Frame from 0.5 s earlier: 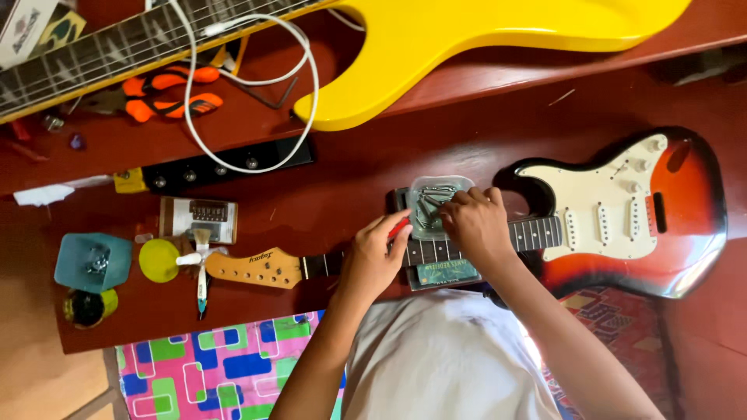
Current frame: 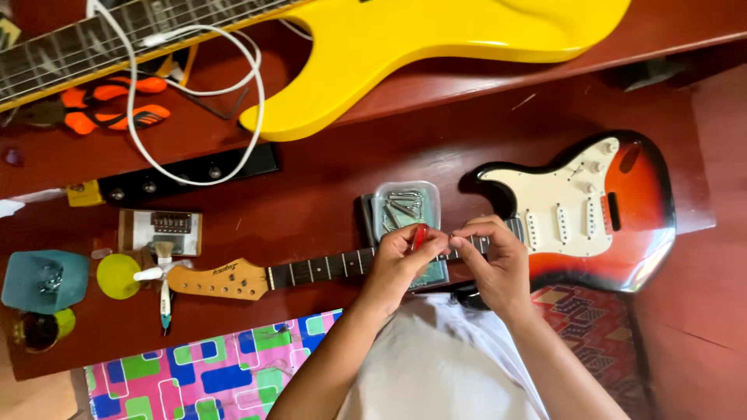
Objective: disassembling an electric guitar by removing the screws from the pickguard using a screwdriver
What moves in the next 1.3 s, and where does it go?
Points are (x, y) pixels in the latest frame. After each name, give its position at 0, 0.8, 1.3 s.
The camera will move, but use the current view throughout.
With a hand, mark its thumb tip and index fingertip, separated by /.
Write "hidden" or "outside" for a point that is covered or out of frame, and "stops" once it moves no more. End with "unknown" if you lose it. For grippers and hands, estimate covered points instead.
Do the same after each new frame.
small red screwdriver: (419, 237) (566, 221) (532, 238)
left hand: (443, 238)/(446, 240) (588, 221)/(583, 222) (549, 235)/(541, 242)
right hand: (452, 242)/(454, 234) (597, 217)/(596, 214) (564, 179)/(564, 176)

